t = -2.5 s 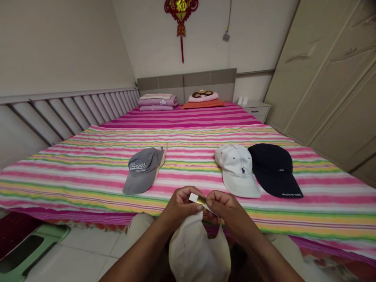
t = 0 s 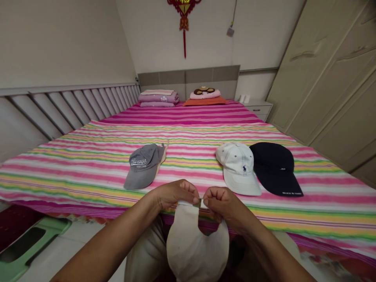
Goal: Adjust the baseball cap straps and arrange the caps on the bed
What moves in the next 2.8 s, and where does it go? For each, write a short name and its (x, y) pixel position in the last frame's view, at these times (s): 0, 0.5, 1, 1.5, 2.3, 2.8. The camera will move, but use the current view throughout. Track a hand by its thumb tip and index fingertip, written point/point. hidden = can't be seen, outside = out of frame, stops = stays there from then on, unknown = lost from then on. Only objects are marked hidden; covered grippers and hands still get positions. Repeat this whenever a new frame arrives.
white CK baseball cap: (197, 248) (197, 227) (200, 228) (203, 214) (200, 204) (200, 208)
left hand: (200, 201)/(198, 202) (187, 179)/(182, 182) (182, 180)/(184, 183) (175, 192)/(182, 192) (178, 185)/(185, 183) (179, 188)/(185, 184)
right hand: (203, 201)/(206, 205) (212, 199)/(207, 206) (219, 191)/(214, 192) (221, 178)/(214, 178) (226, 181)/(210, 185) (227, 183)/(212, 185)

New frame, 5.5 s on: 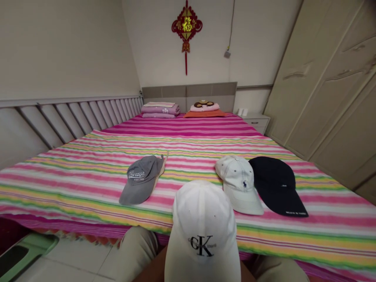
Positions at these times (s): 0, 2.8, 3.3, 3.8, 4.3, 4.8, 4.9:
white CK baseball cap: hidden hidden (217, 233) (197, 214) (197, 181) (200, 178) (200, 179)

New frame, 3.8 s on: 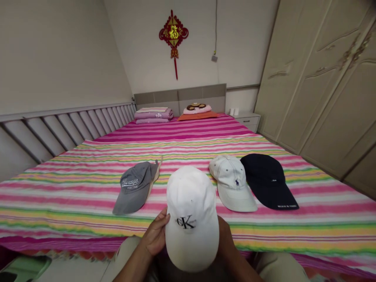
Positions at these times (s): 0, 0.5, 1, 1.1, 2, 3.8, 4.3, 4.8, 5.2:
white CK baseball cap: (192, 217) (192, 183) (196, 179) (196, 179) (197, 178) (194, 179) stops
left hand: (172, 216)/(175, 204) (178, 188)/(178, 179) (183, 183)/(183, 177) (183, 183)/(184, 178) (185, 183)/(184, 179) (192, 210)/(181, 184) (192, 211)/(183, 185) stops
right hand: (204, 219)/(203, 215) (210, 219)/(206, 214) (210, 220)/(206, 216) (210, 220)/(206, 216) (210, 221)/(207, 217) (209, 195)/(210, 191) unknown

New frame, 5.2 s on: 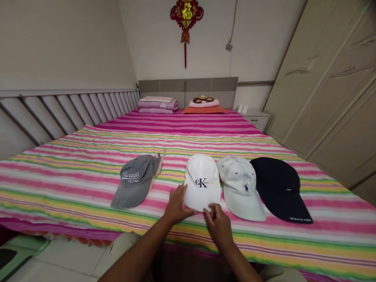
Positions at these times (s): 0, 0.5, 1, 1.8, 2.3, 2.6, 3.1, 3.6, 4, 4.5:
gray "Always" baseball cap: (135, 179) (135, 179) (135, 179) (135, 179) (134, 178) (123, 177) (133, 175) (188, 232) (198, 243) (207, 244)
left hand: (196, 213)/(186, 186) (196, 213)/(185, 186) (175, 214)/(172, 198) (121, 207)/(120, 208) (121, 201)/(117, 201) (117, 201)/(112, 202) (124, 206)/(122, 196) (160, 279)/(171, 250) (157, 221)/(169, 227) (158, 218)/(178, 216)
right hand: (206, 209)/(209, 207) (202, 213)/(206, 211) (201, 217)/(205, 223) (201, 216)/(206, 222) (202, 216)/(205, 222) (201, 216)/(206, 222) (197, 217)/(202, 225) (217, 221)/(202, 222) (223, 225)/(209, 220) (247, 225)/(233, 220)

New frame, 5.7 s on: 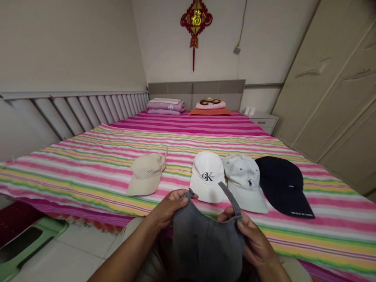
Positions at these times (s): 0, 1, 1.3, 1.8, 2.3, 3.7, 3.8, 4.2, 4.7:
gray "Always" baseball cap: (208, 244) (206, 251) (206, 250) (208, 250) (208, 249) (207, 256) stops
left hand: (188, 199)/(194, 196) (204, 208)/(203, 211) (209, 218)/(209, 205) (206, 208)/(205, 198) (202, 206)/(204, 196) (207, 215)/(209, 208) (207, 215)/(209, 210) stops
right hand: (239, 219)/(229, 211) (207, 205)/(208, 209) (210, 202)/(213, 212) (217, 197)/(213, 208) (212, 203)/(211, 212) (210, 209)/(214, 217) stops

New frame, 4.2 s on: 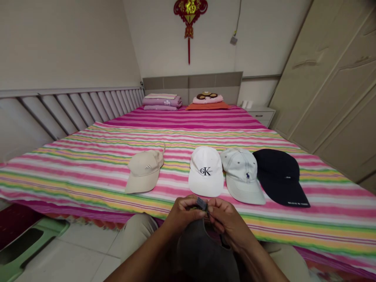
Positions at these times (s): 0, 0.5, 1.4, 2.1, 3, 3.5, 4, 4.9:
left hand: (206, 213)/(207, 208) (204, 212)/(206, 206) (204, 212)/(204, 200) (206, 216)/(205, 205) (206, 209)/(201, 205) (203, 213)/(198, 210) (202, 211)/(195, 207) (201, 215)/(195, 202)
right hand: (207, 204)/(210, 211) (209, 205)/(212, 209) (207, 203)/(211, 209) (210, 211)/(212, 205) (206, 214)/(206, 205) (205, 218)/(203, 214) (204, 216)/(205, 212) (202, 210)/(204, 208)

